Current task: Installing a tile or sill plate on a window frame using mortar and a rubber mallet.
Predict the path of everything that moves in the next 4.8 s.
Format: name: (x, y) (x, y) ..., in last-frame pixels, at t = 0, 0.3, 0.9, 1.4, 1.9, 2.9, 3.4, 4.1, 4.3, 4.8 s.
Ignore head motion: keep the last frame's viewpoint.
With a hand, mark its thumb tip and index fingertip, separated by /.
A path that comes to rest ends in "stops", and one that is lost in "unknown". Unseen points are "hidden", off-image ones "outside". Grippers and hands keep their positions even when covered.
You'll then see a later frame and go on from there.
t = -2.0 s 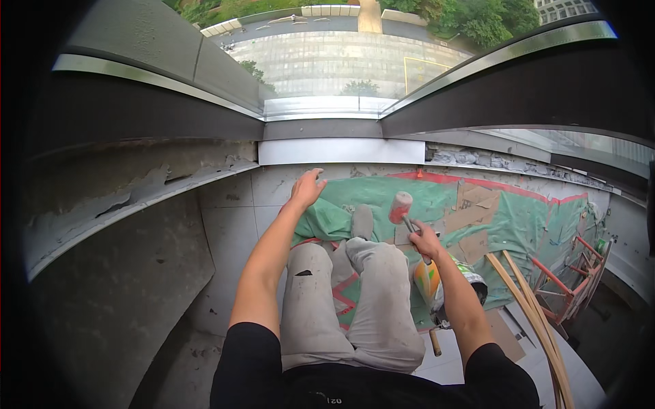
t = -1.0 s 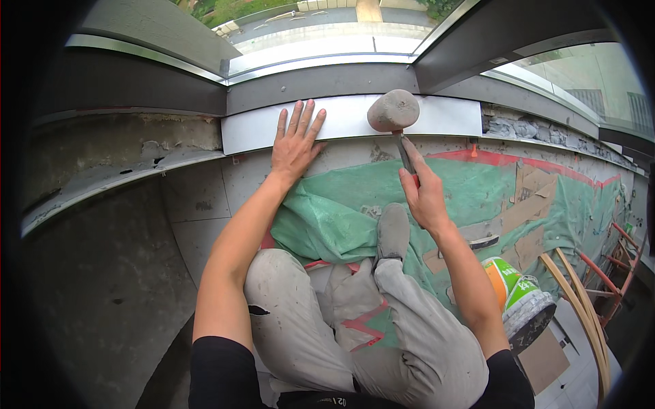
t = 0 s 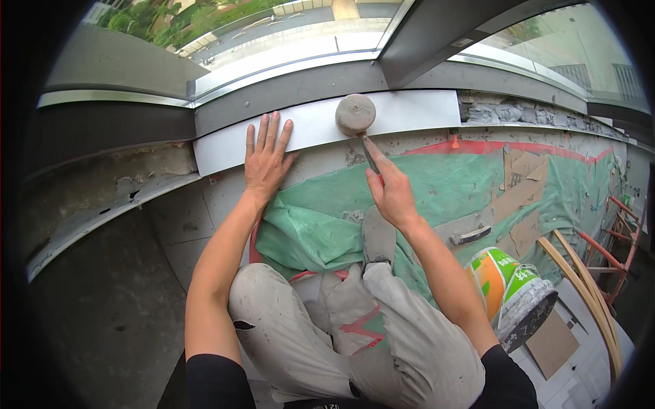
red rubber mallet: (362, 132) (393, 119) (401, 119) (405, 123) (296, 140) (286, 137) (279, 140) (272, 139) stops
left hand: (295, 154)/(290, 120) (288, 154)/(284, 120) (291, 153)/(284, 119) (294, 157)/(286, 122) (272, 165)/(249, 131) (276, 163)/(249, 129) unknown
right hand: (369, 173)/(369, 143) (387, 165)/(396, 133) (398, 157)/(409, 125) (405, 164)/(410, 134) (322, 177)/(308, 148) (310, 171)/(293, 144) (306, 173)/(287, 146) (294, 169)/(278, 141) stops

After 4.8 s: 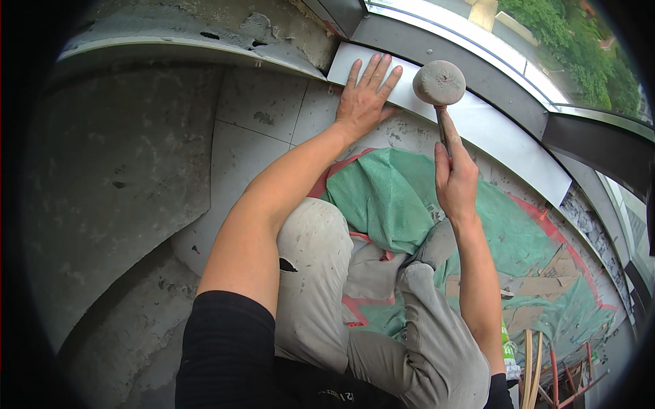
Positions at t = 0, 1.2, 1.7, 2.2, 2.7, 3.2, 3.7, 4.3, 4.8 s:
red rubber mallet: (441, 102) (441, 105) (458, 130) (540, 185) (544, 183) (545, 181) (550, 188) stops
left hand: (399, 112)/(403, 67) (401, 111)/(404, 66) (394, 114)/(400, 77) (472, 143)/(496, 118) (477, 139)/(495, 125) (474, 137)/(493, 123) (476, 137)/(494, 123) (480, 147)/(504, 127) unknown
right hand: (440, 143)/(447, 110) (443, 147)/(447, 116) (452, 172)/(464, 142) (512, 212)/(538, 196) (520, 203)/(543, 190) (521, 199)/(546, 189) (524, 207)/(549, 197) (527, 201)/(551, 191) (525, 205)/(547, 194)

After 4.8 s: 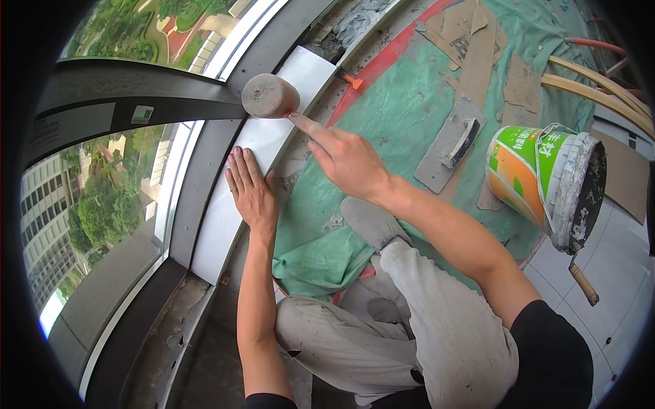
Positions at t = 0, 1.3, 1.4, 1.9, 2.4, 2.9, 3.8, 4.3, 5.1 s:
red rubber mallet: (286, 111) (222, 212) (225, 220) (219, 225) (218, 229) (216, 243) (215, 252) stops
right hand: (312, 145)/(298, 113) (272, 210)/(244, 196) (267, 215)/(241, 203) (261, 222)/(235, 211) (260, 225)/(233, 214) (251, 235)/(226, 229) (248, 245)/(223, 241) stops

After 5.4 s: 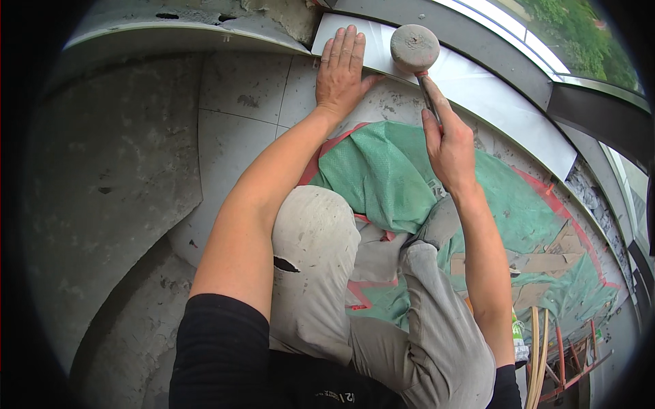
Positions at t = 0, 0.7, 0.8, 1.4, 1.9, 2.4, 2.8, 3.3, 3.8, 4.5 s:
red rubber mallet: (421, 71) (526, 157) (535, 166) (542, 151) (543, 169) (499, 199) (487, 197) (496, 209) stops
wooden-handled mortar trowel: hidden (448, 388) (448, 388) (448, 388) (448, 388) (448, 388) (448, 388) (459, 382) (470, 375) (452, 400)
left hand: (381, 76)/(362, 32) (478, 114)/(495, 98) (481, 114)/(498, 98) unknown
right hand: (427, 113)/(427, 80) (502, 188)/(525, 167) (511, 192)/(536, 176) (520, 175)/(544, 162) (519, 194)/(538, 180) (478, 222)/(497, 209) (480, 222)/(490, 216) (500, 378)/(494, 381) (443, 372)/(444, 374) (439, 399)/(437, 389)

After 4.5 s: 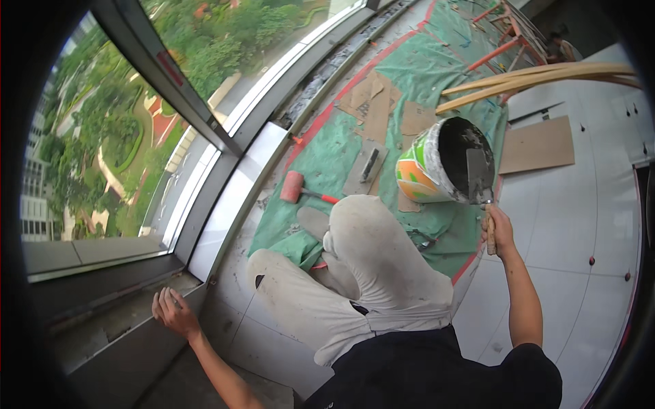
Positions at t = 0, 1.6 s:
wooden-handled mortar trowel: (483, 196) (272, 114)
left hand: (170, 293)/(165, 290) (137, 346)/(130, 341)
right hand: (488, 209)/(478, 214) (281, 101)/(284, 95)

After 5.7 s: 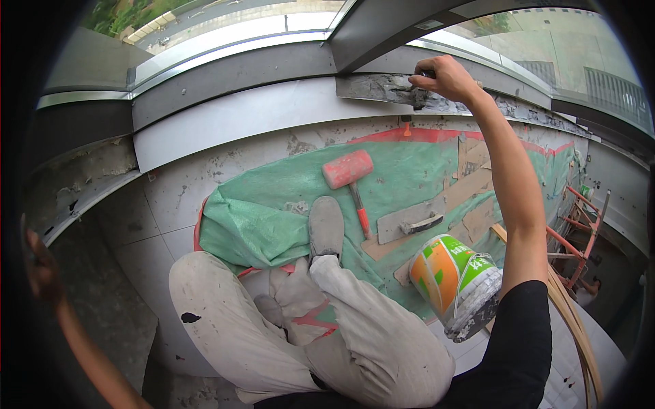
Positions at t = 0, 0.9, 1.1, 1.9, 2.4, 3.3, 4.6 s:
wooden-handled mortar trowel: (394, 87) (435, 142) (445, 146) (235, 110) (186, 120) (528, 205) (389, 194)
right hand: (409, 79)/(420, 78) (452, 148)/(437, 151) (455, 156)/(442, 165) (256, 106)/(278, 93) (194, 114)/(216, 100) (521, 218)/(499, 210) (398, 201)/(386, 213)

